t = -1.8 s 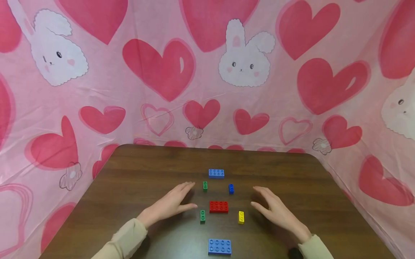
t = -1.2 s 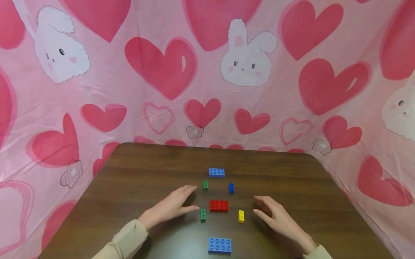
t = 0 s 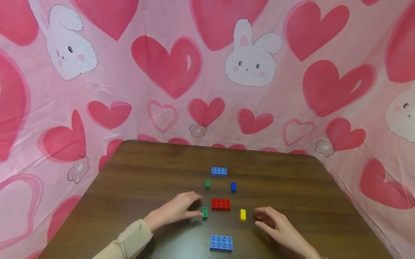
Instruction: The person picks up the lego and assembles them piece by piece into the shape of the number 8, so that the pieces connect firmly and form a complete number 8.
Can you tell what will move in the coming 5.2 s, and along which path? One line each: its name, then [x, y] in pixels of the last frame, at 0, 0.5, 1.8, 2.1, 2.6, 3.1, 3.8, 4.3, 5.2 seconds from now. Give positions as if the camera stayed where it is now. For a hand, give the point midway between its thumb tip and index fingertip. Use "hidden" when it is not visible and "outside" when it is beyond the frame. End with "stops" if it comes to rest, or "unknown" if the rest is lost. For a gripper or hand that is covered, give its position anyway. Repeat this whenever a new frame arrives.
right hand: [256, 220] [253, 227] [243, 236] [239, 237] [234, 239] [230, 242] [229, 245] stops

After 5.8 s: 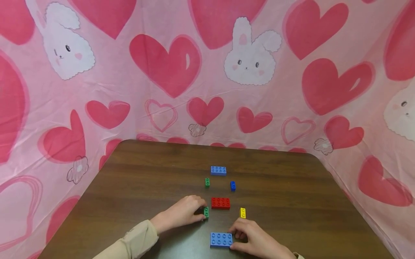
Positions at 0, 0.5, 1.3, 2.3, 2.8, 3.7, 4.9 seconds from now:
small green lego brick: [206, 213] [206, 214] [208, 217] [211, 222] [212, 225] [213, 229] [214, 229]
left hand: [206, 217] [206, 217] [208, 221] [211, 226] [212, 231] [214, 234] [215, 235]

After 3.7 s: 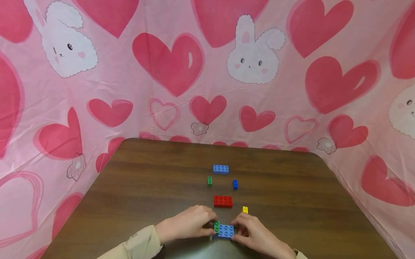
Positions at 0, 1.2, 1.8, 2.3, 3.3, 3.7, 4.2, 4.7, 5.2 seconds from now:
right hand: [230, 236] [230, 236] [230, 237] [230, 237] [229, 237] [229, 238] [237, 227] [243, 218] [245, 215]

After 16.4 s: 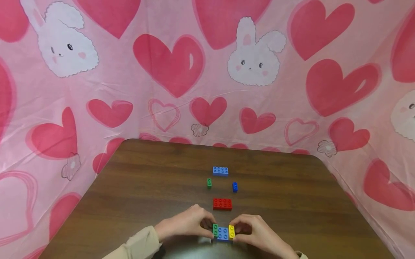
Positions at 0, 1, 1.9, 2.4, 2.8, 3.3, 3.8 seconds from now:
left hand: [215, 235] [215, 205] stops

